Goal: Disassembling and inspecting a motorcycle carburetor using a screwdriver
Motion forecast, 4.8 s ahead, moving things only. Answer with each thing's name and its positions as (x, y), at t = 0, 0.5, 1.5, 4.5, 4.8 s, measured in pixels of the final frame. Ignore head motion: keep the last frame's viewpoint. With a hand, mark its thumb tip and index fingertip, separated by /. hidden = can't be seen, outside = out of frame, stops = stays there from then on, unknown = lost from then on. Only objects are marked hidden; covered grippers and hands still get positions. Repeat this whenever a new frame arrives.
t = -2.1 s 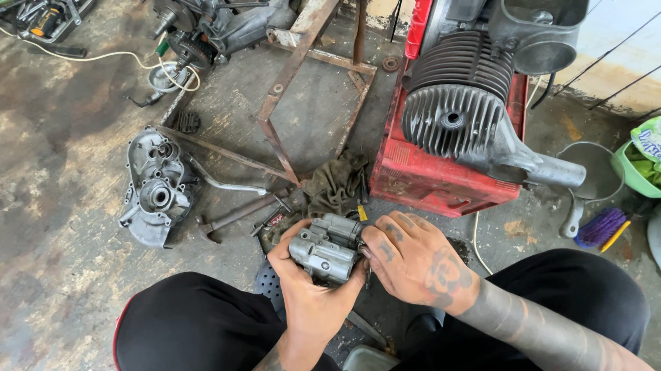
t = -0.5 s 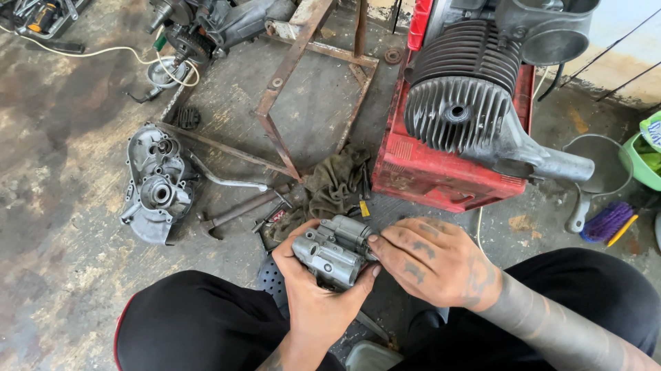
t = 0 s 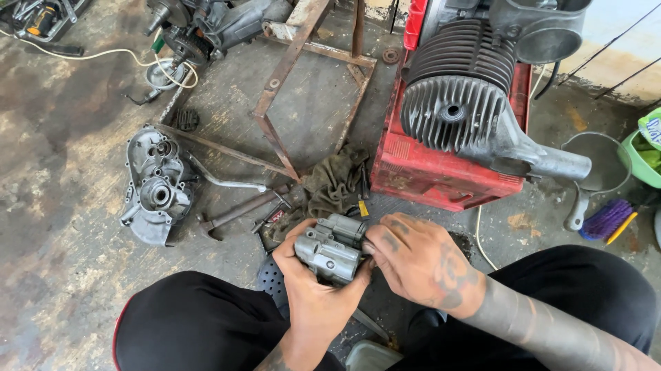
grey metal carburetor: (329, 248) (335, 248) (333, 237) (233, 277) (295, 247)
wooden-handled flathead screwdriver: hidden hidden hidden (549, 267) (569, 239)
left hand: (368, 264)/(308, 228) (371, 264)/(309, 231) (360, 258)/(313, 225) (257, 298)/(209, 257) (344, 281)/(264, 211)
right hand: (369, 246)/(370, 235) (374, 248)/(381, 242) (391, 257)/(384, 203) (543, 304)/(546, 283) (579, 312)/(578, 263)

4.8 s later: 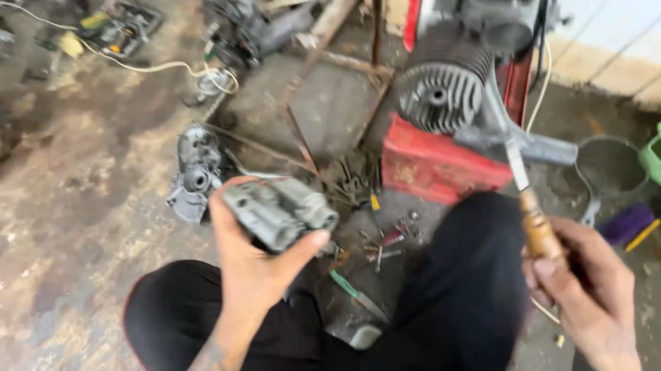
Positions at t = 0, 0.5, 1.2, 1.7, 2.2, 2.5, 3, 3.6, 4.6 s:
grey metal carburetor: (279, 212) (281, 218) (370, 196) (374, 203) (380, 207) (379, 206) (306, 189) (322, 195) (333, 198)
wooden-handled flathead screwdriver: (531, 206) (410, 235) (419, 187) (413, 198) (419, 206) (420, 204) (427, 227) (418, 230) (422, 233)
left hand: (321, 240)/(253, 184) (317, 231)/(257, 200) (397, 218)/(356, 176) (404, 221)/(368, 186) (413, 229)/(371, 186) (408, 227)/(364, 183) (339, 201)/(282, 171) (354, 209)/(298, 174) (356, 210)/(311, 176)
right hand: (543, 270)/(541, 227) (432, 259)/(437, 231) (404, 227)/(412, 188) (407, 232)/(417, 202) (412, 236)/(424, 208) (414, 240)/(429, 203) (446, 250)/(447, 221) (442, 254)/(441, 226) (449, 262)/(444, 227)

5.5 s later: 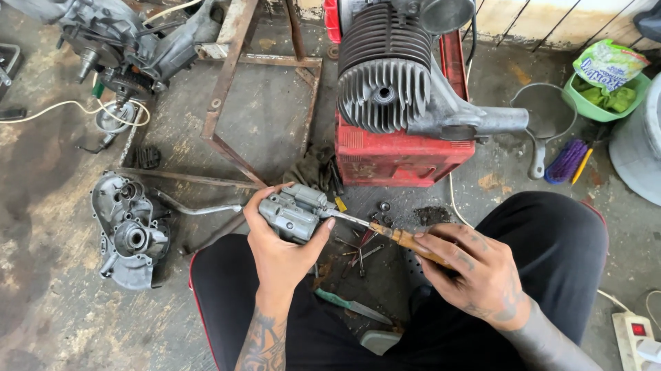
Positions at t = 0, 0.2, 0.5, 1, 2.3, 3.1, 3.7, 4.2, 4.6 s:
grey metal carburetor: (294, 211) (296, 212) (295, 212) (298, 213) (303, 217) (306, 218) (302, 223) (298, 222) (294, 220)
right hand: (422, 253)/(418, 233) (421, 254)/(418, 232) (421, 254)/(418, 236) (421, 255)/(415, 238) (424, 268)/(419, 239) (426, 259)/(425, 231) (425, 258)/(415, 241) (427, 248)/(417, 240) (459, 226)/(434, 226)

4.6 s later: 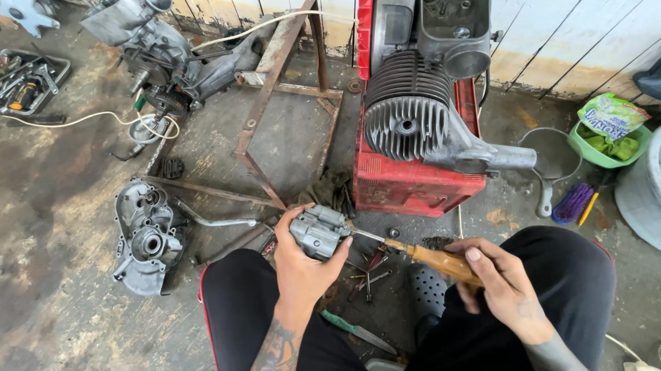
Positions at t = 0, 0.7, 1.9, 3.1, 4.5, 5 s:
right hand: (472, 252)/(448, 251) (480, 254)/(461, 233) (483, 256)/(473, 217) (479, 262)/(482, 218) (489, 255)/(483, 228) (491, 257)/(486, 222)

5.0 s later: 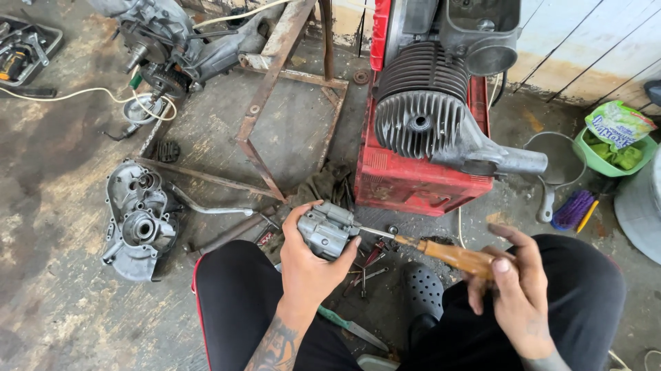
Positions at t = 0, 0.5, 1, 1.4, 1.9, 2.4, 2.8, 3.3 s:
wooden-handled flathead screwdriver: (431, 248) (432, 248) (431, 248) (436, 248) (436, 254) (434, 253) (428, 253) (425, 265)
right hand: (500, 261)/(495, 226) (497, 269)/(496, 223) (496, 273)/(490, 221) (494, 273)/(493, 226) (497, 272)/(510, 221) (481, 281)/(487, 230) (480, 260)/(461, 260) (441, 291)/(441, 262)

